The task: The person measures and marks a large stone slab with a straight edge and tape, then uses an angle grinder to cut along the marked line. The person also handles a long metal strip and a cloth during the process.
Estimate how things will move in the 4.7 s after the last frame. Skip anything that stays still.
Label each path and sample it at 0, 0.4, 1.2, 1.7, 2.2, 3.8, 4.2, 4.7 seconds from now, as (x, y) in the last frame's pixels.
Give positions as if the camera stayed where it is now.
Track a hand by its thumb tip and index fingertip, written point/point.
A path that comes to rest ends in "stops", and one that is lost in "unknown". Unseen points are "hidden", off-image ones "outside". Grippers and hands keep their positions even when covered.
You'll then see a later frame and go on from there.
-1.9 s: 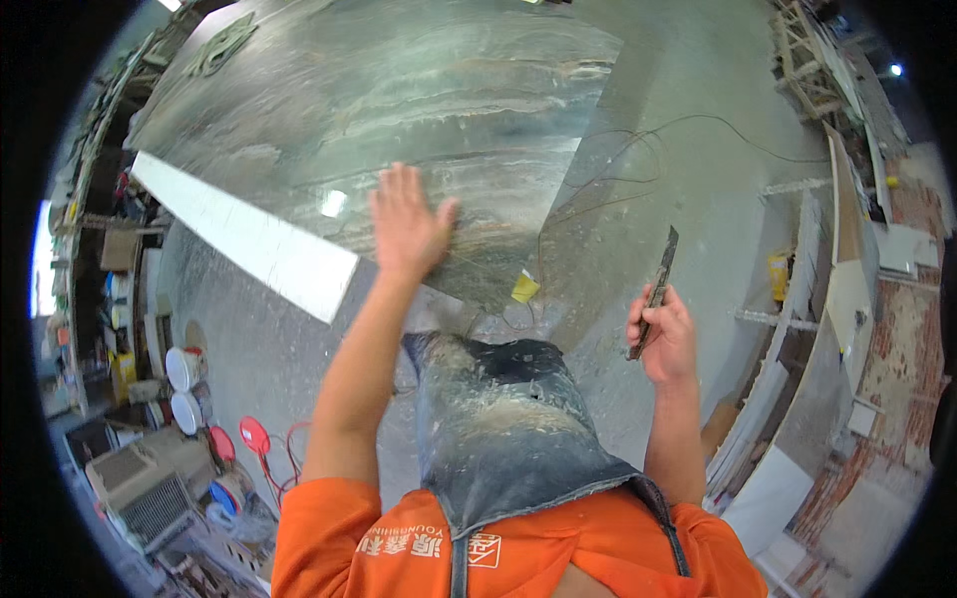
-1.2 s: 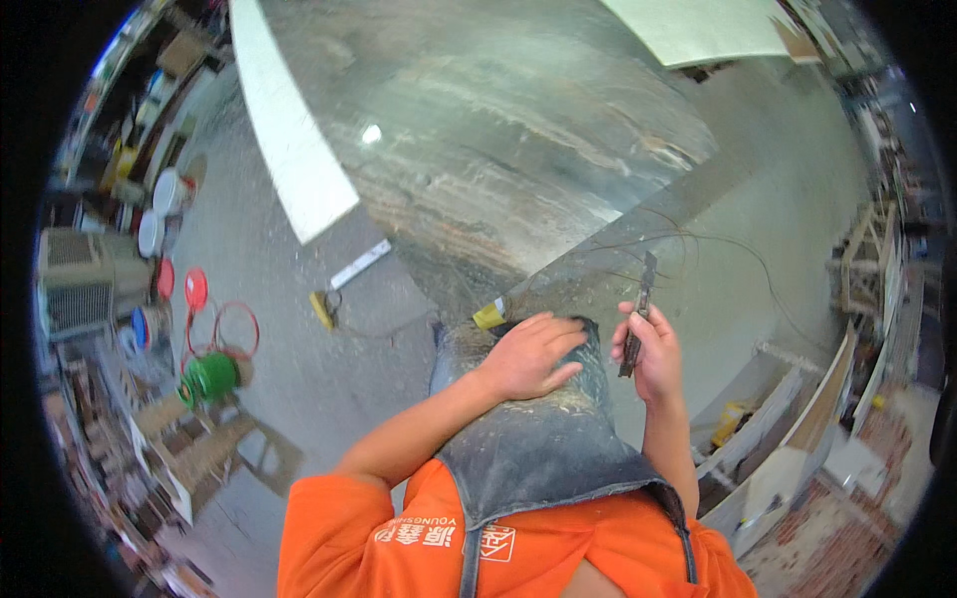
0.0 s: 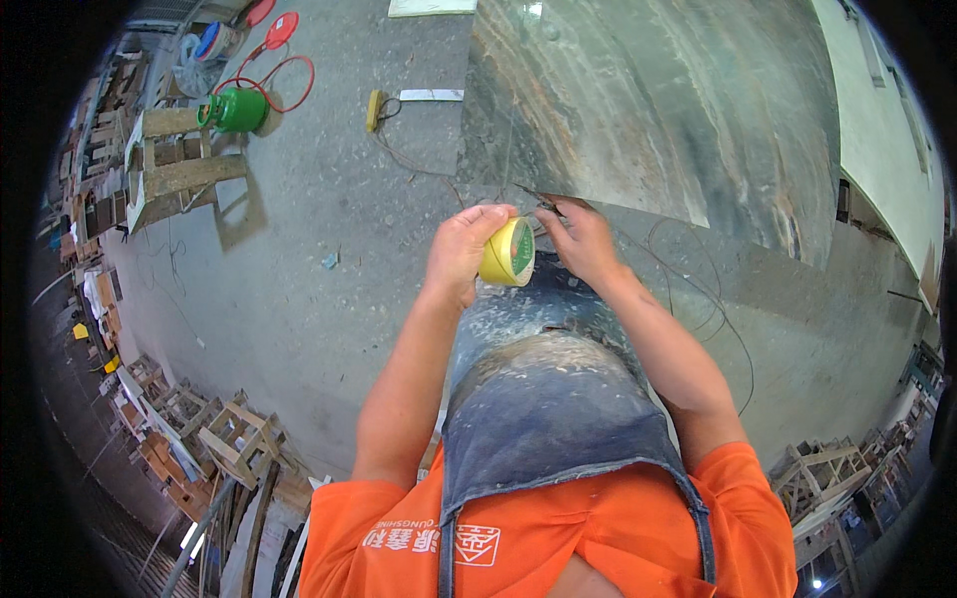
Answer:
utility knife: (541, 202) (580, 224) (478, 236) (513, 240) hidden hidden hidden hidden
yellow tape roll: (508, 251) (484, 267) (416, 293) (461, 202) (659, 62) (671, 48) hidden hidden
left hand: (502, 211)/(513, 214) (490, 232)/(495, 238) (450, 306)/(409, 257) (454, 241)/(429, 149) (425, 223)/(400, 198) (478, 229)/(486, 219) (347, 336)/(357, 318) (306, 471)/(307, 460)
right hand: (542, 214)/(540, 196) (580, 237)/(583, 223) (457, 273)/(472, 278) (461, 255)/(498, 184) (654, 93)/(658, 72) (722, 95)/(738, 77) (365, 113)/(362, 88) (247, 364)/(244, 358)

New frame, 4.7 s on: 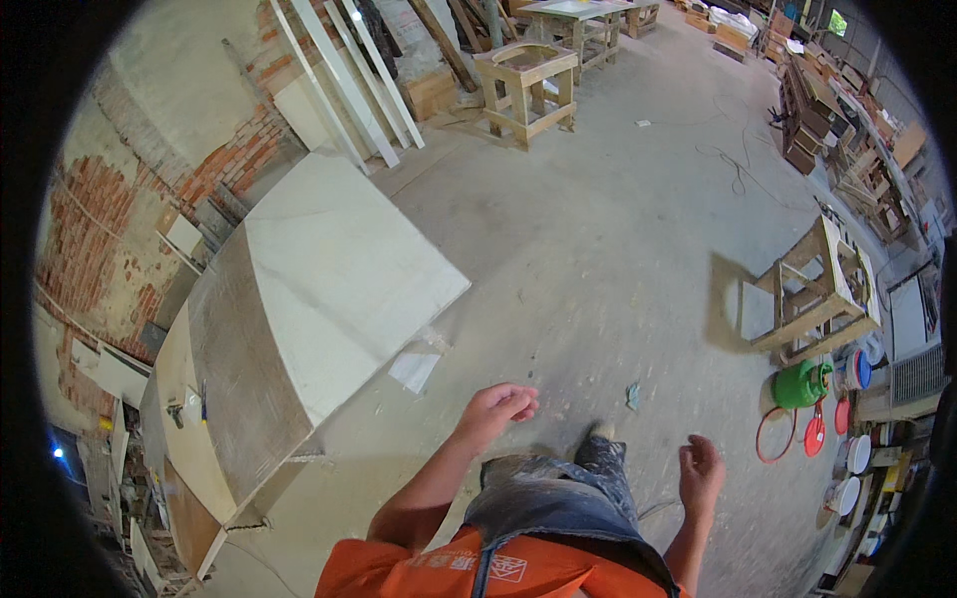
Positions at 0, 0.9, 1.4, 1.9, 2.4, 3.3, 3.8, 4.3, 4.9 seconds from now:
long dark stone strip: hidden (291, 108) (291, 108) (291, 108) (291, 108) (273, 64) (469, 100) (605, 115) (765, 127)
left hand: (529, 398)/(537, 395) (466, 24)/(472, 31) (394, 3)/(397, 1) (335, 13)/(342, 8) (262, 104)/(253, 111) (259, 46)/(257, 51) outside (694, 29)/(687, 34) outside/(783, 4)
right hand: (686, 451)/(691, 441) (525, 141)/(523, 139) (445, 103)/(444, 105) (397, 84)/(396, 86) (369, 93)/(374, 95) (366, 94)/(366, 98) (363, 107)/(370, 118) (375, 136)/(379, 141) (502, 254)/(510, 257)

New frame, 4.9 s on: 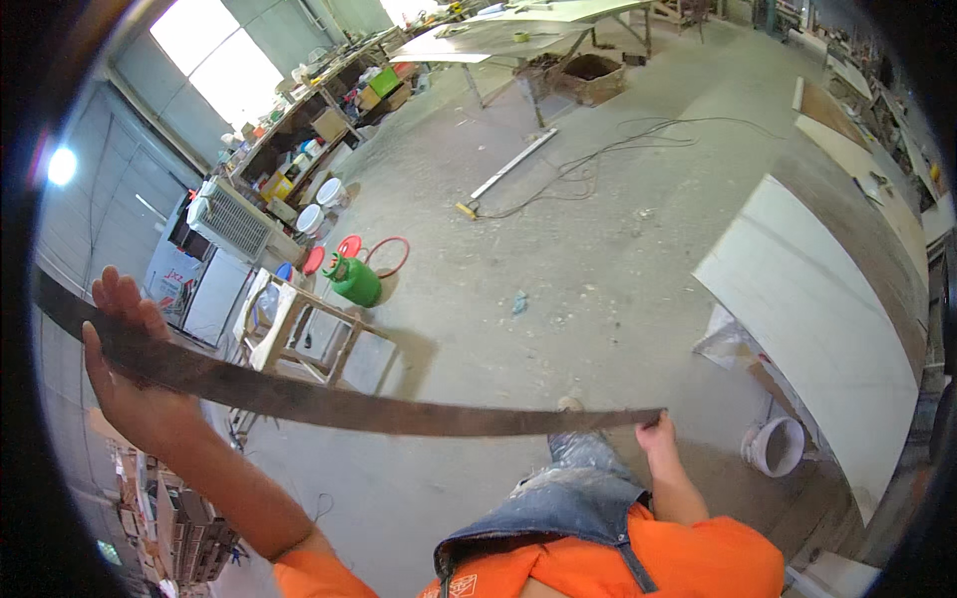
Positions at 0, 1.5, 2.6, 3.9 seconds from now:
long dark stone strip: (277, 396) (265, 121) (364, 56) (455, 44)
beige cloth rag: hidden (419, 23) (438, 24) outside
left hand: (99, 334)/(106, 284) (304, 94)/(302, 98) (373, 56)/(373, 58) (367, 79)/(367, 81)
right hand: (663, 407)/(655, 402) (434, 94)/(434, 97) (458, 44)/(467, 37) outside

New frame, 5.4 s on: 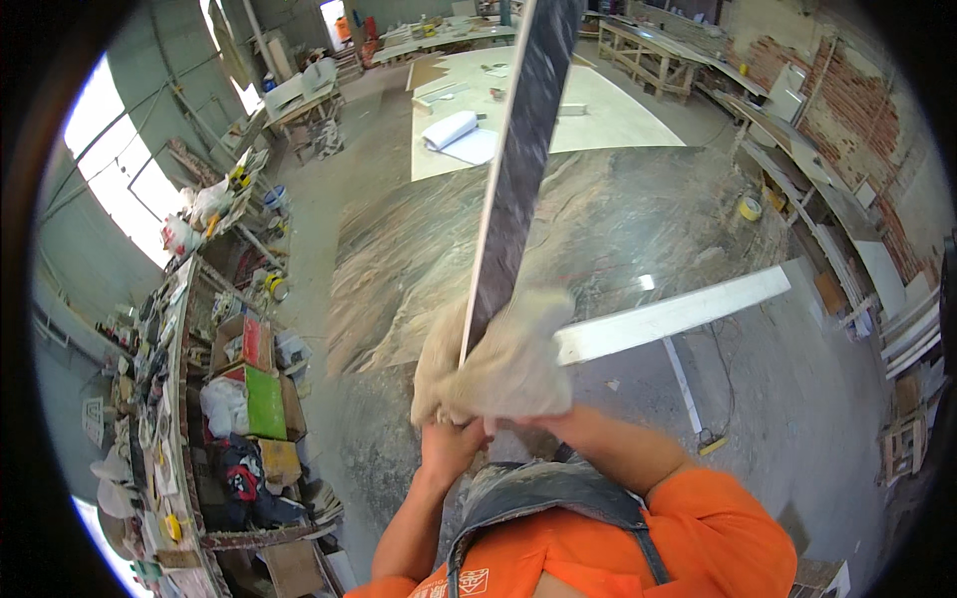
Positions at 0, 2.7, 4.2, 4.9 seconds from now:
long dark stone strip: (508, 209) (313, 385) (626, 349) (610, 356)
beige cloth rag: (493, 362) (740, 180) (608, 178) (608, 178)
left hand: (490, 419)/(487, 422) (82, 229)/(81, 244) (572, 359)/(572, 365) (598, 351)/(606, 366)
right hand: (477, 359)/(481, 324) (736, 220)/(742, 207) (765, 307)/(760, 293) (769, 304)/(762, 291)

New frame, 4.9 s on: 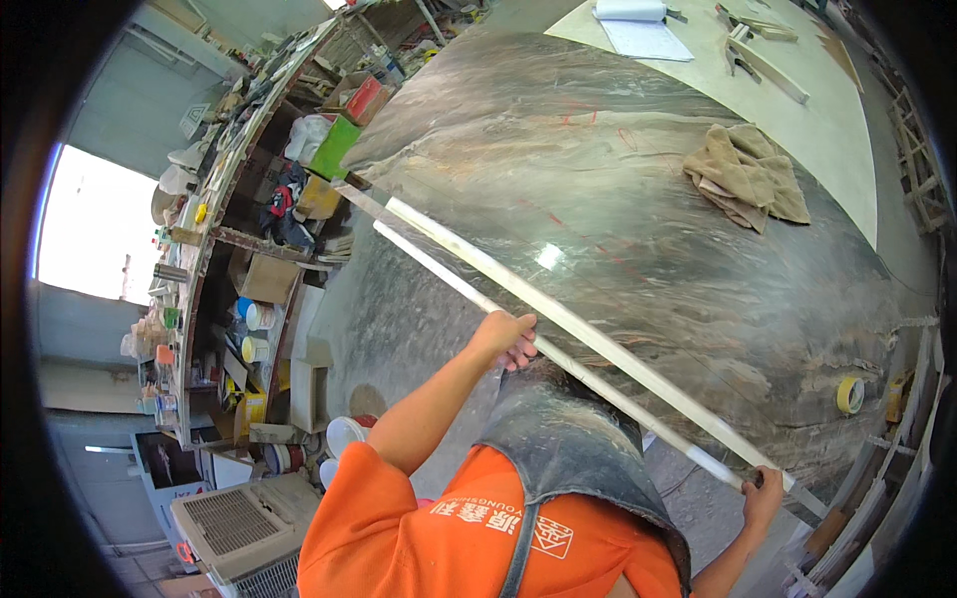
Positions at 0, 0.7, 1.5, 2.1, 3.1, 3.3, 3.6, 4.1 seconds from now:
long dark stone strip: (553, 335) (530, 321) (469, 266) (480, 256) (513, 282) (513, 283) (486, 263) (465, 248)
left hand: (534, 318)/(529, 338) (347, 208)/(342, 206) (348, 185)/(352, 176) (344, 185)/(348, 175) (337, 189)/(341, 174) (337, 188)/(340, 174) (340, 191)/(342, 178) (345, 194)/(347, 178)
right hand: (747, 490)/(760, 471) (694, 453)/(713, 462) (664, 411)/(680, 426) (656, 402)/(679, 424) (654, 387)/(677, 425) (654, 387)/(672, 421) (670, 396)/(667, 414) (684, 404)/(673, 419)

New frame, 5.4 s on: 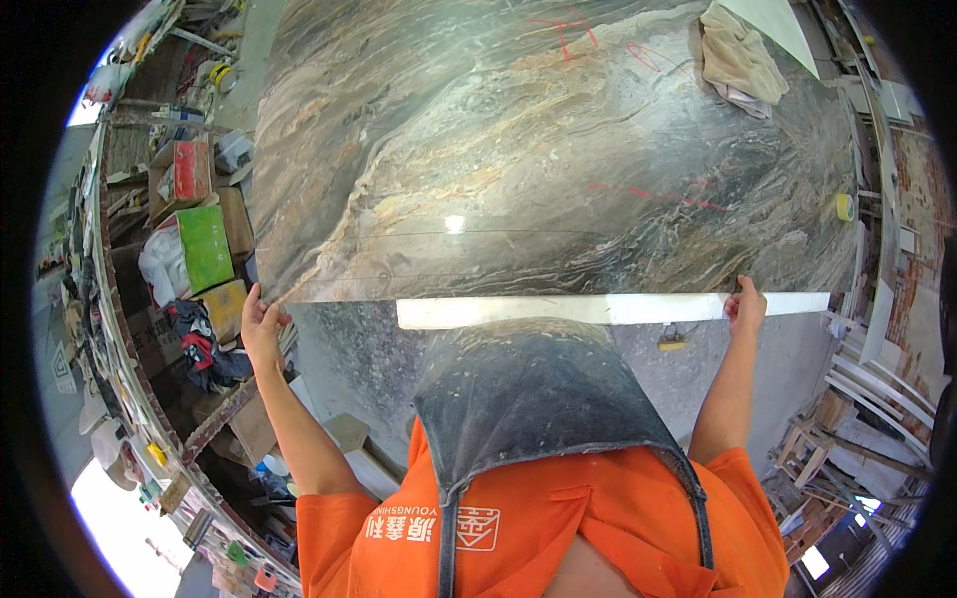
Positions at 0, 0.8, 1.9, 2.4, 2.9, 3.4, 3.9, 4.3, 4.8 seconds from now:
long dark stone strip: (538, 266) (580, 267) (726, 265) (733, 266) (731, 266) (734, 266) (736, 267) (719, 270) (679, 263)
left hand: (275, 305)/(259, 285) (268, 304)/(253, 284) (579, 299)/(552, 269) (568, 295)/(542, 268) (569, 296)/(543, 268) (570, 295)/(541, 268) (570, 295)/(543, 267) (568, 303)/(552, 272) (584, 304)/(573, 274)
right hand: (742, 275)/(741, 287) (736, 277)/(743, 290) (814, 285)/(814, 298) (816, 277)/(811, 282) stops

